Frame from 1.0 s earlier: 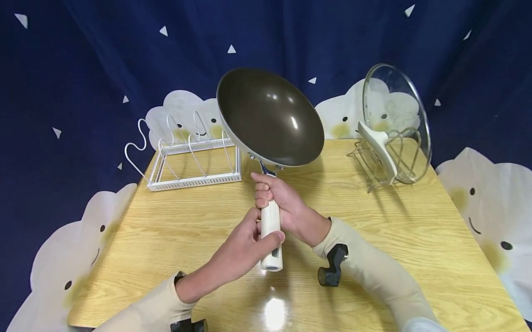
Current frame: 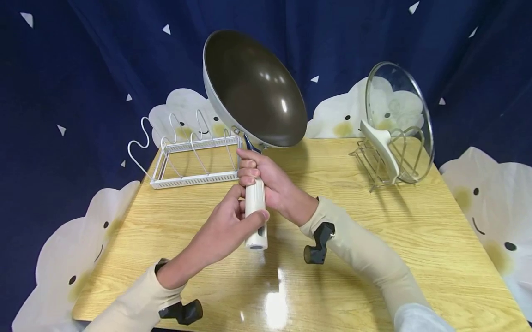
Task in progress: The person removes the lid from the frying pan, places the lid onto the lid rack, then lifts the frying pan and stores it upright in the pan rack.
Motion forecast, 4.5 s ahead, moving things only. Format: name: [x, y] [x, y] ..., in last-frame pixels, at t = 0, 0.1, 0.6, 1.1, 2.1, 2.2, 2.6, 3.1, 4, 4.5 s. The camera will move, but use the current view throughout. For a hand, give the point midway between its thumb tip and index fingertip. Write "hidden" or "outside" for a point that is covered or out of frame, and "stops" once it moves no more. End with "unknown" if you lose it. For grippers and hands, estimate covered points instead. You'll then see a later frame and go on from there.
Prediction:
white frying pan: [254, 102] [252, 99] [236, 84] [219, 75] [201, 71] [198, 70] [191, 70] [188, 74] [190, 84] [193, 88]
left hand: [265, 206] [263, 204] [254, 196] [244, 190] [230, 192] [228, 193] [222, 195] stops
right hand: [246, 154] [245, 152] [232, 141] [221, 136] [207, 137] [205, 137] [198, 139] [196, 141] [198, 146] [199, 146]

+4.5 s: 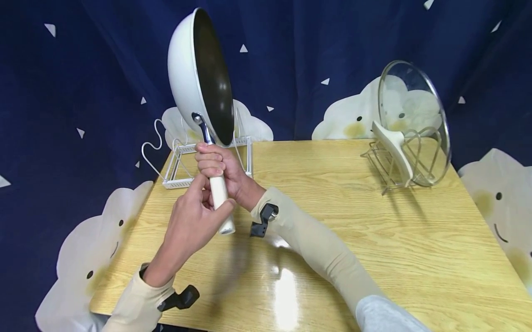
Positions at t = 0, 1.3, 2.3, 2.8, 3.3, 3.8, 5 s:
white frying pan: [202, 91] [210, 105] [215, 112] [218, 117] [219, 122] [220, 125] [222, 130]
left hand: [225, 196] [233, 195] [241, 199] [243, 200] [245, 202] [247, 205] [248, 210]
right hand: [208, 148] [216, 154] [223, 159] [225, 162] [227, 167] [228, 170] [229, 175]

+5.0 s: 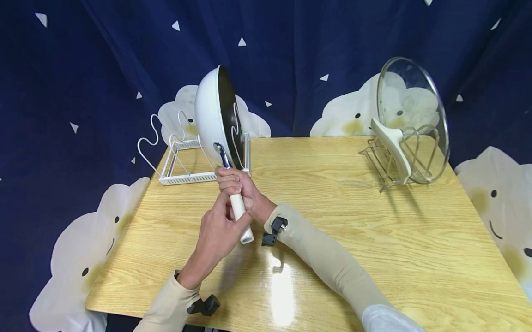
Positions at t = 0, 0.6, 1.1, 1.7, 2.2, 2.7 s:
left hand: [246, 208] [248, 208] [246, 214] [245, 216] [246, 219] [248, 220]
right hand: [227, 172] [228, 174] [229, 177] [227, 179] stops

